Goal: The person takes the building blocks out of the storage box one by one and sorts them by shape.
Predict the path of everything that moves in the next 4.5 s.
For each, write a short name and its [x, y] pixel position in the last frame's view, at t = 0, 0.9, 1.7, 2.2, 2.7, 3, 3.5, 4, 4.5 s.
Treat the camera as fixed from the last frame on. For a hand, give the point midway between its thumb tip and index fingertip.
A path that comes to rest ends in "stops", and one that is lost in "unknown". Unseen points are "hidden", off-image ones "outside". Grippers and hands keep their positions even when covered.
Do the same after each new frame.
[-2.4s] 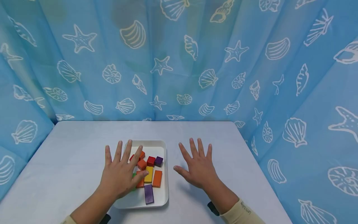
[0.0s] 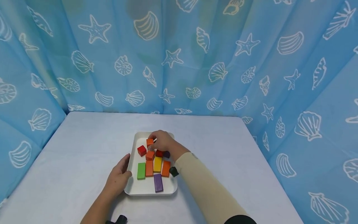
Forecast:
orange cube block: [150, 142] [168, 136] [181, 137] [181, 143] stops
right hand: [153, 143] [169, 137] [182, 137] [182, 142] [181, 144] [181, 143] [182, 139] [175, 134] [154, 132]

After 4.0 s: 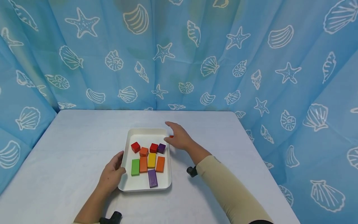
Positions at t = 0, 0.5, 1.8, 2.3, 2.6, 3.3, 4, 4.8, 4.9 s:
red cube block: [135, 147] [135, 147] [135, 146] [141, 140] [149, 136] [178, 133] [184, 138] stops
right hand: [168, 130] [147, 128] [138, 145] [144, 140] [152, 136] [179, 134] [186, 138] [186, 135] [186, 135]

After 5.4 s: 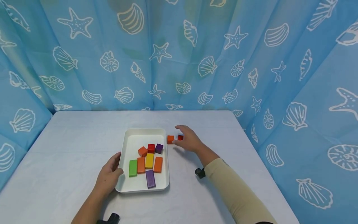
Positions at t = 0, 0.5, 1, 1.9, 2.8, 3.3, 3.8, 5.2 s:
orange cube block: [143, 151] [143, 151] [143, 151] [141, 151] [157, 137] [178, 134] [187, 136] [192, 140]
right hand: [177, 133] [164, 135] [152, 139] [144, 149] [159, 136] [180, 133] [189, 135] [193, 138]

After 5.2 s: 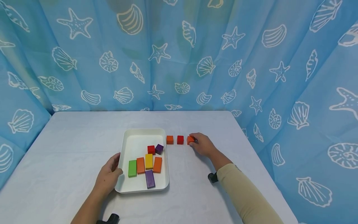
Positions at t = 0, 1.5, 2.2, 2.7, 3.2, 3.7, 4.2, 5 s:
red cube block: [151, 149] [151, 149] [151, 149] [150, 148] [158, 139] [180, 135] [200, 136] [199, 140]
right hand: [192, 138] [159, 141] [153, 148] [153, 148] [159, 138] [181, 134] [200, 135] [200, 139]

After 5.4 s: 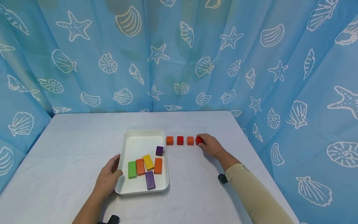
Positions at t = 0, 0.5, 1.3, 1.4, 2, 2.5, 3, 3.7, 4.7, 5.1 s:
purple cube block: [159, 151] [159, 151] [159, 151] [159, 151] [152, 150] [149, 148] [168, 145] [198, 140] [208, 140] [208, 140]

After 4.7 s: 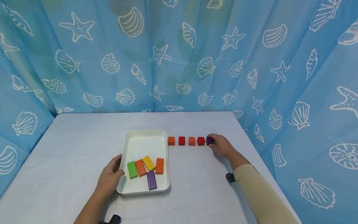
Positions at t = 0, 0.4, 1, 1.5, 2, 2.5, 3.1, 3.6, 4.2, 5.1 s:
orange rectangular block: [160, 166] [160, 166] [160, 166] [160, 166] [160, 166] [157, 167] [158, 163] [177, 165] [174, 167] [173, 168]
right hand: [210, 140] [210, 139] [206, 135] [172, 139] [158, 161] [158, 167] [159, 163] [177, 164] [174, 167] [171, 157]

